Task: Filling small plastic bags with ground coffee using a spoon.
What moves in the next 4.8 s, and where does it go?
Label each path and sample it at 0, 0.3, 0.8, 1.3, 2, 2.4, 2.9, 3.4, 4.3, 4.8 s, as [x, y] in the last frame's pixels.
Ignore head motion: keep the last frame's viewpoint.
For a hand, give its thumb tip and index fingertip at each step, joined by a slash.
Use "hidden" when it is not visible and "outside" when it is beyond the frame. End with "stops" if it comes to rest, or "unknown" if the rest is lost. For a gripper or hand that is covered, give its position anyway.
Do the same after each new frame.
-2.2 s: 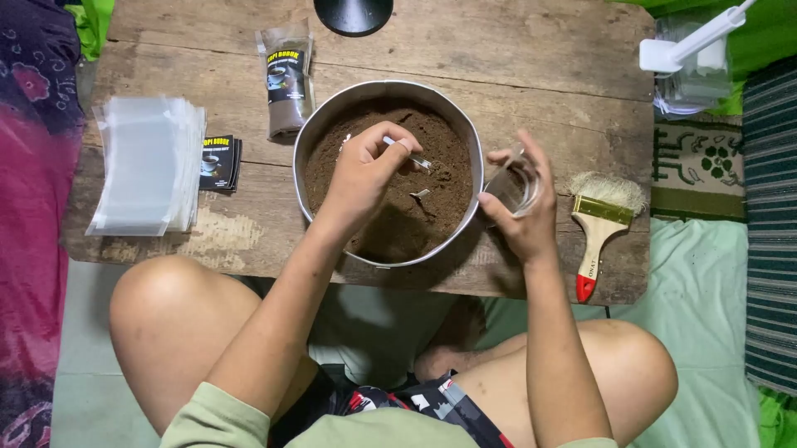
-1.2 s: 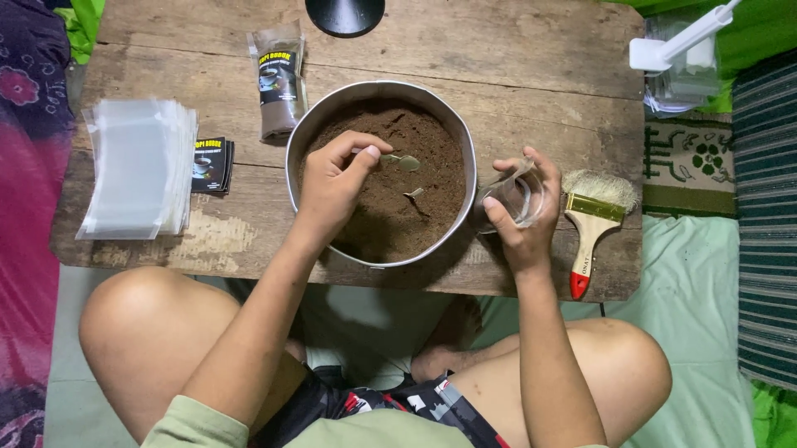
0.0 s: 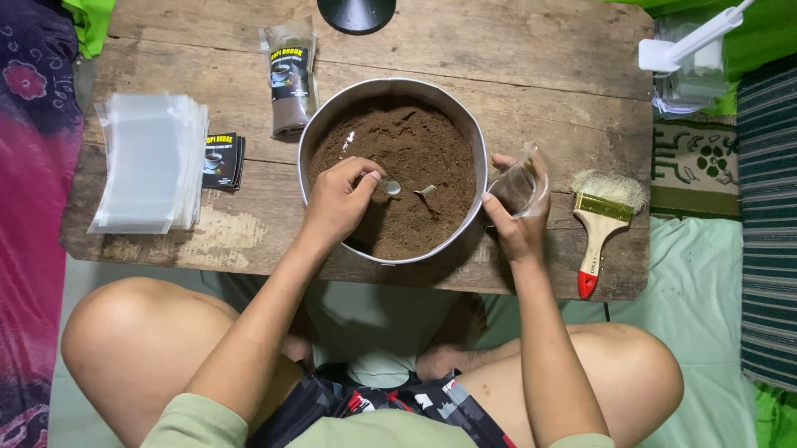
small metal spoon: [384, 185] [384, 186] [388, 188] [386, 205] [377, 194] stops
small metal spoon: [425, 194] [425, 194] [425, 194] [425, 194] [407, 193] [397, 205] [406, 200] [397, 202] [396, 208] [402, 204]
left hand: [374, 178]/[384, 178] [375, 178]/[383, 179] [381, 184]/[386, 182] [379, 199]/[383, 201] [366, 179]/[377, 186] stops
right hand: [481, 193]/[526, 146] [486, 192]/[544, 138] [498, 203]/[570, 132] [426, 211]/[415, 182] [423, 197]/[412, 190] [411, 210]/[402, 203] [421, 205]/[412, 198] [413, 207]/[404, 200] [411, 210]/[401, 203] [418, 205]/[408, 198]

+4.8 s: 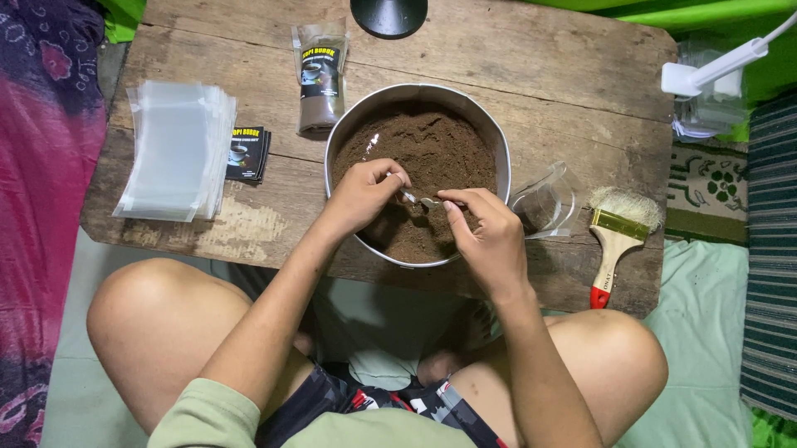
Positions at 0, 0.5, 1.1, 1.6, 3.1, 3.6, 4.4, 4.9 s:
small metal spoon: [407, 194] [407, 193] [410, 185] [431, 161] [416, 193] [413, 193] [410, 152] [437, 176]
open clear plastic bag with coffee: [542, 204] [542, 204] [542, 204] [535, 197] [544, 206] [547, 206] [505, 202] [504, 199]
left hand: [398, 180]/[409, 186] [398, 177]/[409, 183] [396, 167]/[408, 173] [418, 142]/[430, 149] [406, 184]/[414, 187] [404, 184]/[411, 185] [401, 143]/[409, 144] [424, 168]/[436, 170]
right hand: [449, 205]/[439, 197] [450, 206]/[440, 199] [455, 229]/[460, 205] [497, 205]/[537, 148] [510, 204]/[554, 166] [518, 204]/[578, 156] [483, 206]/[510, 165] [486, 202]/[508, 162]

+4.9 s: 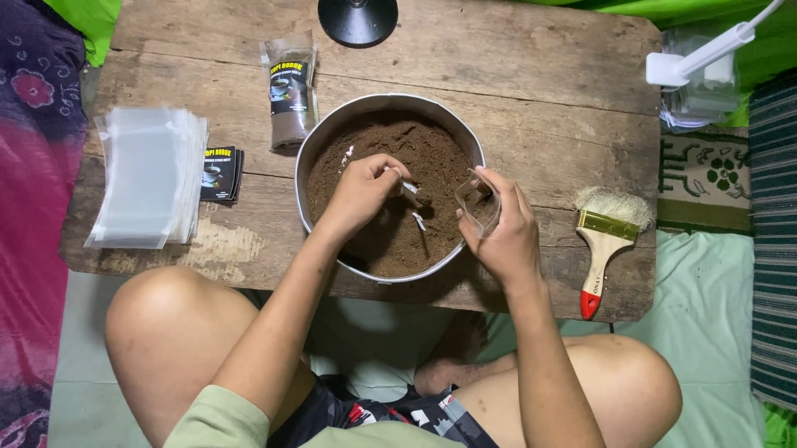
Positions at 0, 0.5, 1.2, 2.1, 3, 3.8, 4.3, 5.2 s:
small metal spoon: [408, 185] [441, 185] [371, 177] [365, 192] [374, 197] hidden hidden hidden
small metal spoon: [420, 223] [420, 223] [420, 223] [420, 223] [420, 223] [420, 223] [420, 223] [400, 222]
open clear plastic bag with coffee: [479, 204] [466, 202] [515, 214] stops
left hand: [395, 178]/[408, 179] [422, 177]/[439, 172] [357, 177]/[370, 173] [356, 190]/[363, 187] [369, 198]/[372, 193] [383, 225]/[378, 222] [378, 227]/[374, 229] [376, 230]/[381, 222]
right hand: [461, 208]/[480, 166] [454, 218]/[469, 168] [483, 218]/[548, 162] [482, 206]/[524, 163] [475, 209]/[521, 166] [484, 246]/[567, 208] [407, 238]/[405, 203] [405, 226]/[394, 219]

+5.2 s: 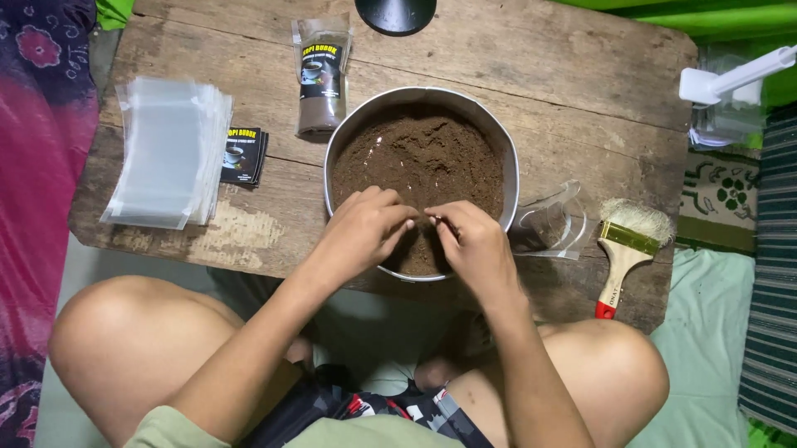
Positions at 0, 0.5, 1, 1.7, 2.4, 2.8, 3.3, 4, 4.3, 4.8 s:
small metal spoon: [433, 220] [437, 233] [431, 189] [450, 212] [436, 200] [444, 200] [456, 193] [451, 212] [445, 218] [444, 212]
left hand: [408, 227]/[413, 219] [404, 237]/[403, 239] [417, 188]/[416, 189] [395, 200]/[381, 205] [412, 194]/[405, 198] [423, 198]/[423, 200] [411, 181]/[420, 183] [398, 181]/[410, 184] [398, 181]/[410, 185] [404, 186]/[416, 190]
right hand: [439, 225]/[428, 217] [440, 240]/[435, 232] [435, 191]/[428, 183] [452, 216]/[452, 207] [441, 200]/[440, 195] [453, 196]/[450, 191] [465, 198]/[457, 191] [463, 217]/[451, 212] [457, 221]/[446, 218] [458, 217]/[447, 210]

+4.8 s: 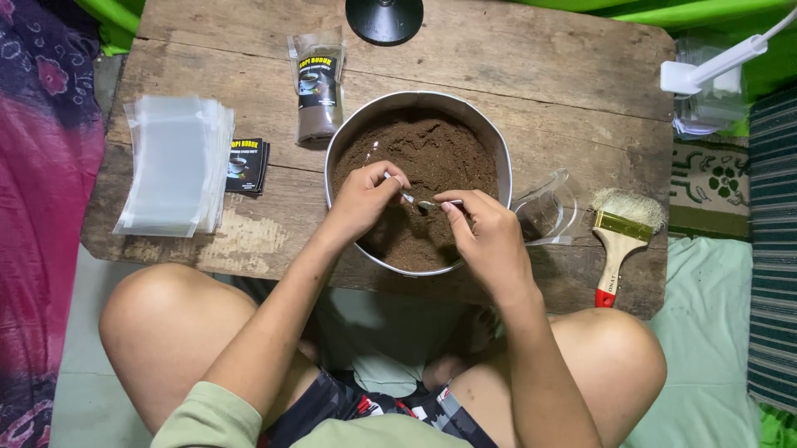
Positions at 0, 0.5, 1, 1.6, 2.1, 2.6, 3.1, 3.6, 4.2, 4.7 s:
small metal spoon: [406, 195] [402, 187] [395, 172] [431, 166] [474, 181] [407, 180] [398, 186] [402, 185] hidden hidden
open clear plastic bag with coffee: [545, 212] [545, 212] [545, 212] [487, 206] [489, 204] [531, 206] [535, 212] [539, 212] [532, 210] [531, 207]
left hand: [397, 183]/[408, 187] [393, 178]/[405, 178] [385, 163]/[398, 165] [421, 150]/[434, 154] [461, 183]/[477, 175] [396, 177]/[409, 174] [394, 185]/[398, 182] [397, 186]/[400, 181] [400, 192]/[402, 183] [398, 194]/[402, 185]
right hand: [449, 208]/[437, 202] [461, 209]/[449, 202] [461, 230]/[468, 204] [466, 212]/[487, 166] [463, 210]/[492, 166] [498, 208]/[543, 162] [500, 214]/[542, 167] [500, 222]/[557, 171] [498, 217]/[538, 173] [495, 220]/[550, 167]

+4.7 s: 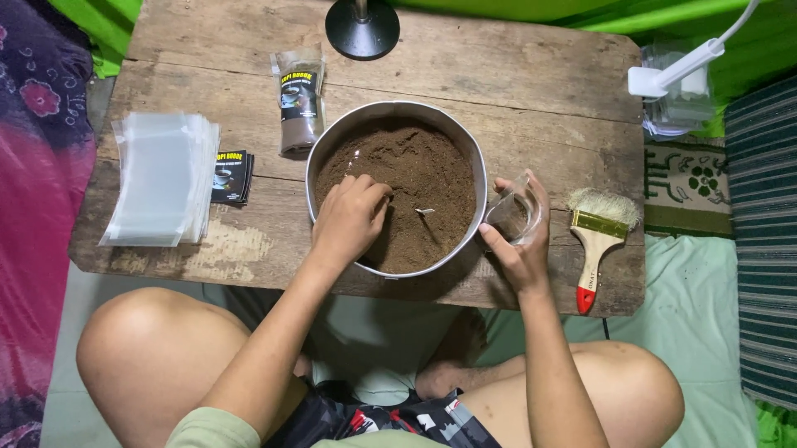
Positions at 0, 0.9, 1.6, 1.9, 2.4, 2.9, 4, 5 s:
small metal spoon: hidden hidden hidden hidden [385, 204] [388, 203] [384, 197] [418, 178]
small metal spoon: [423, 214] [423, 214] [427, 189] [419, 213] [415, 214] [404, 212] [419, 217] [419, 215]
open clear plastic bag with coffee: [513, 212] [519, 214] [519, 214] [519, 214] [519, 214] [519, 214] [519, 214] [467, 213]
left hand: [385, 203]/[388, 195] [391, 215]/[393, 206] [400, 217]/[407, 211] [388, 215]/[387, 214] [378, 202]/[386, 200] [381, 199]/[390, 198] [377, 192]/[387, 191] [407, 168]/[419, 165]
right hand: [479, 225]/[528, 172] [429, 224]/[429, 186] [438, 205]/[427, 196] [429, 219]/[420, 211] [431, 222]/[418, 213] [422, 221]/[408, 212] [423, 227]/[421, 194] [452, 218]/[464, 176]

